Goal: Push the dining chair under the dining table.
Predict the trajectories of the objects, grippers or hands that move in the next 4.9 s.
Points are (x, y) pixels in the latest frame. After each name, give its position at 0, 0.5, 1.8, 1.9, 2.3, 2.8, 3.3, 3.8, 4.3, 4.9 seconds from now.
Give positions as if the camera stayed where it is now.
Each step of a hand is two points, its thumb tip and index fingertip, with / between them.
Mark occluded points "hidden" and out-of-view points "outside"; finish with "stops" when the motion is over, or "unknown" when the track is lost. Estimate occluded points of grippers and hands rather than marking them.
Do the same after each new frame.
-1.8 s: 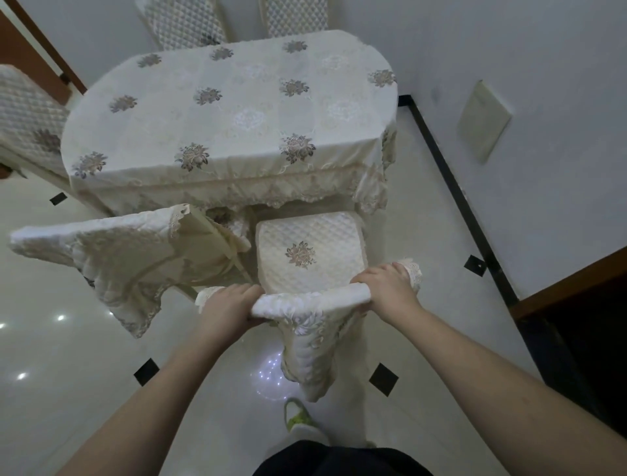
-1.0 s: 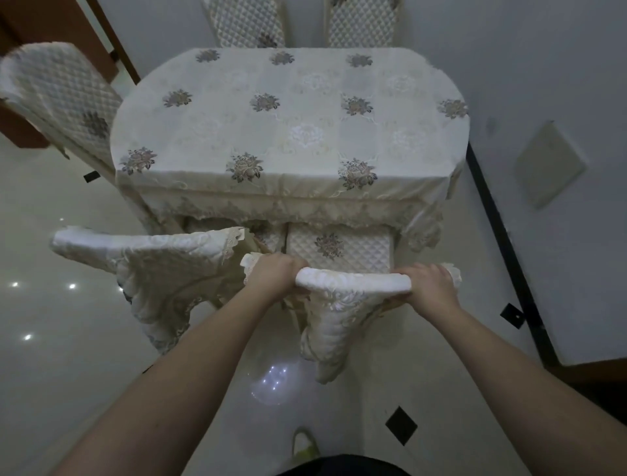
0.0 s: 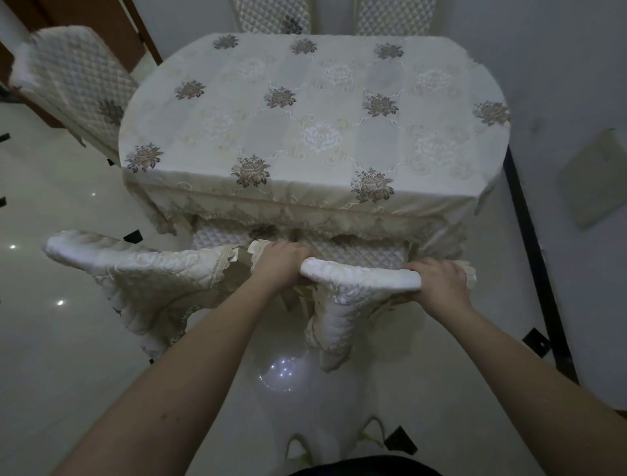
dining chair with cream quilted cover: (355, 287) (344, 291) (319, 306) (316, 318) (333, 296) (335, 298) (335, 292) (337, 289) (334, 290) (336, 285)
dining chair with cream quilted cover: (171, 280) (171, 280) (155, 273) (157, 271) (156, 269) (156, 266) (151, 271) (146, 293) (135, 283) (137, 268)
left hand: (318, 278)/(310, 261) (317, 283)/(308, 265) (247, 258)/(243, 233) (227, 246)/(218, 239) (227, 242)/(218, 253) (236, 260)/(228, 241) (209, 261)/(217, 256) (210, 277)/(215, 276) (207, 275)/(207, 269) (205, 258)/(210, 257)
right hand: (407, 292)/(402, 274) (378, 304)/(377, 270) (309, 301)/(305, 263) (282, 290)/(287, 258) (269, 273)/(279, 260) (268, 271)/(277, 260) (269, 268)/(277, 258) stops

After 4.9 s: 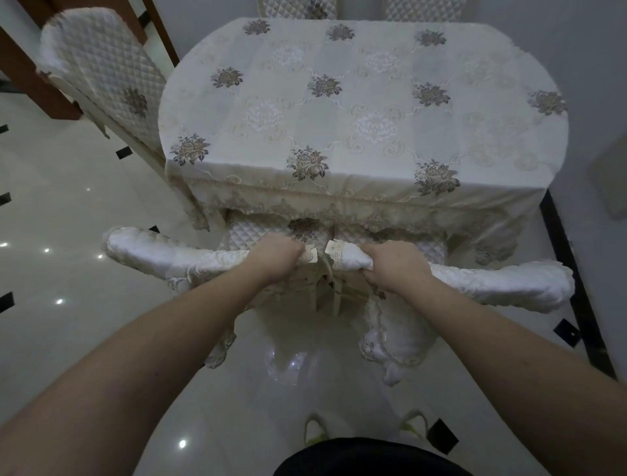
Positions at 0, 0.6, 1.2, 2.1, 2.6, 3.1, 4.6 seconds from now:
dining chair with cream quilted cover: (439, 282) (443, 283) (442, 284) (440, 282) (413, 287) (416, 289) (474, 324)
left hand: (286, 256)/(290, 255) (280, 255)/(286, 256) (278, 254)/(284, 254) (295, 270)/(294, 248) (341, 262)/(376, 242) (342, 261)/(353, 252) (492, 340)/(486, 287)
right hand: (360, 261)/(365, 254) (359, 266)/(364, 254) (360, 265)/(364, 254) (367, 275)/(371, 249) (433, 298)/(447, 263) (436, 291)/(448, 273) (595, 392)/(613, 348)

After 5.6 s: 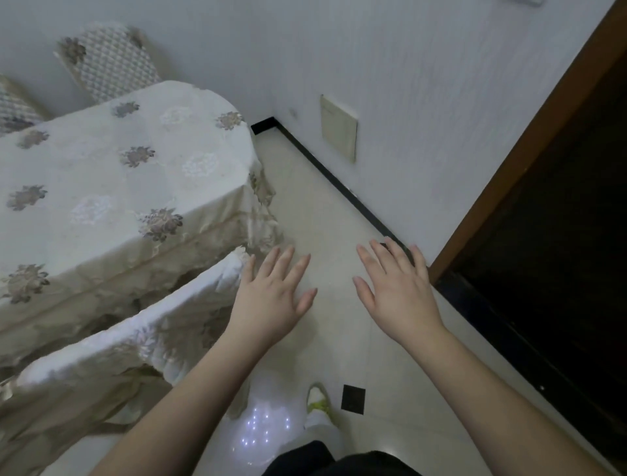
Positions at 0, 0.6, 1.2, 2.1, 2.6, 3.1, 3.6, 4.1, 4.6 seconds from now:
left hand: (313, 287)/(302, 258) (321, 166)/(312, 148) (346, 69)/(334, 57) (250, 24)/(241, 18) (237, 9)/(227, 3) (200, 17)/(186, 9) (170, 11)/(159, 8) (153, 2)/(141, 1) (127, 12)/(116, 9)
right hand: (359, 276)/(364, 246) (358, 172)/(367, 154) (370, 75)/(369, 64) (275, 27)/(272, 18) (255, 1)/(253, 4) (210, 9)/(205, 4) (180, 4)/outside outside (133, 4)/(123, 0)

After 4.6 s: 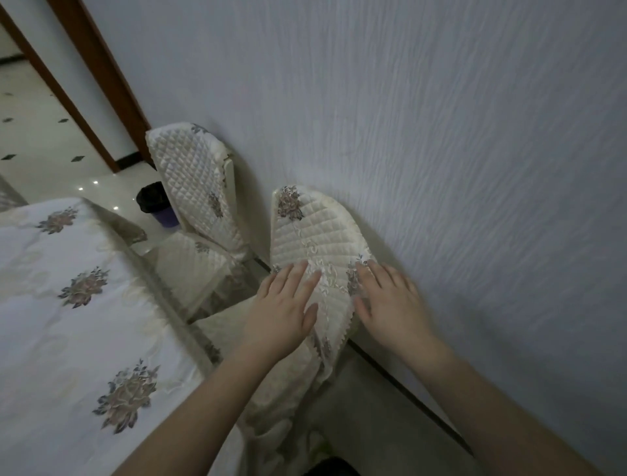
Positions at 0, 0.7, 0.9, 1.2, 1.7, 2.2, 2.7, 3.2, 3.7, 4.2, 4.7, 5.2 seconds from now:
dining chair with floral quilted cover: (318, 265) (318, 265) (323, 271) (320, 270) (302, 272) (265, 285) (254, 296) (254, 297) (248, 290) (258, 289) stops
left hand: (314, 302)/(315, 271) (333, 228)/(335, 210) (342, 220)/(339, 207) (341, 211)/(336, 211) (319, 209)/(314, 212) (273, 216)/(268, 220) (254, 225)/(252, 226) (253, 227)/(252, 229) (261, 237)/(232, 232) (286, 240)/(243, 235) (288, 241)/(245, 235) (288, 247)/(247, 236)
right hand: (355, 294)/(359, 261) (343, 251)/(357, 220) (343, 254)/(355, 216) (342, 257)/(354, 218) (322, 255)/(327, 215) (282, 265)/(283, 222) (267, 278)/(265, 231) (266, 278)/(266, 234) (268, 273)/(271, 271) (282, 275)/(287, 272) (284, 276)/(292, 270) (286, 279)/(296, 275)

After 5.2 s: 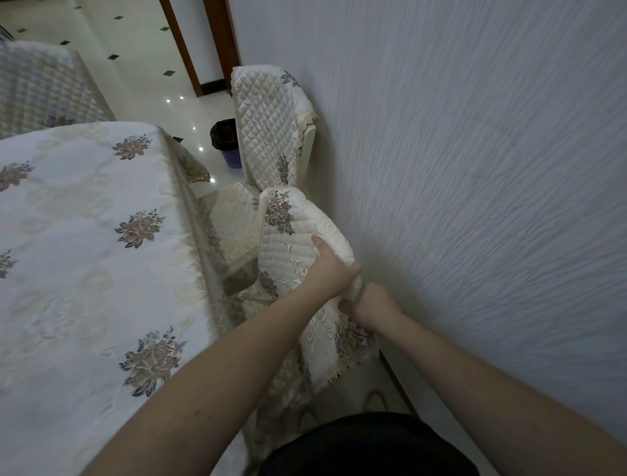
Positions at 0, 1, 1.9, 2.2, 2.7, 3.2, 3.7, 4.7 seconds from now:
left hand: (354, 266)/(310, 236) (311, 296)/(295, 262) outside outside unknown
right hand: (341, 304)/(354, 302) (346, 291)/(347, 260) outside outside unknown

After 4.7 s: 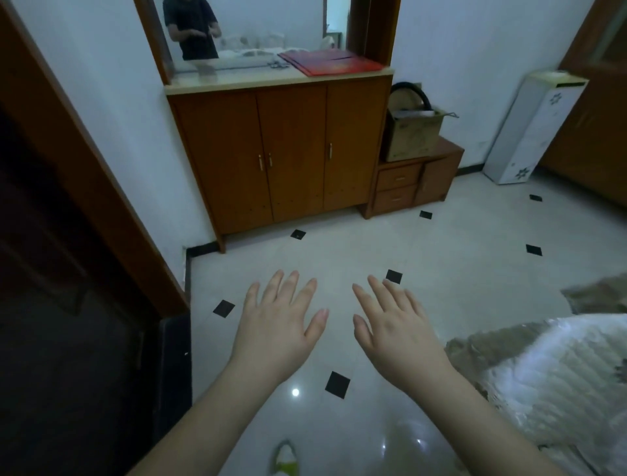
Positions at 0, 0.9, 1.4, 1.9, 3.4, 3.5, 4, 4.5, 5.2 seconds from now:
left hand: (325, 304)/(315, 269) (417, 192)/(417, 182) (495, 166)/(495, 161) (534, 132)/(541, 130) outside outside outside outside outside
right hand: (355, 313)/(357, 276) (427, 200)/(437, 191) (507, 168)/(521, 162) (546, 146)/(562, 143) outside outside outside outside outside

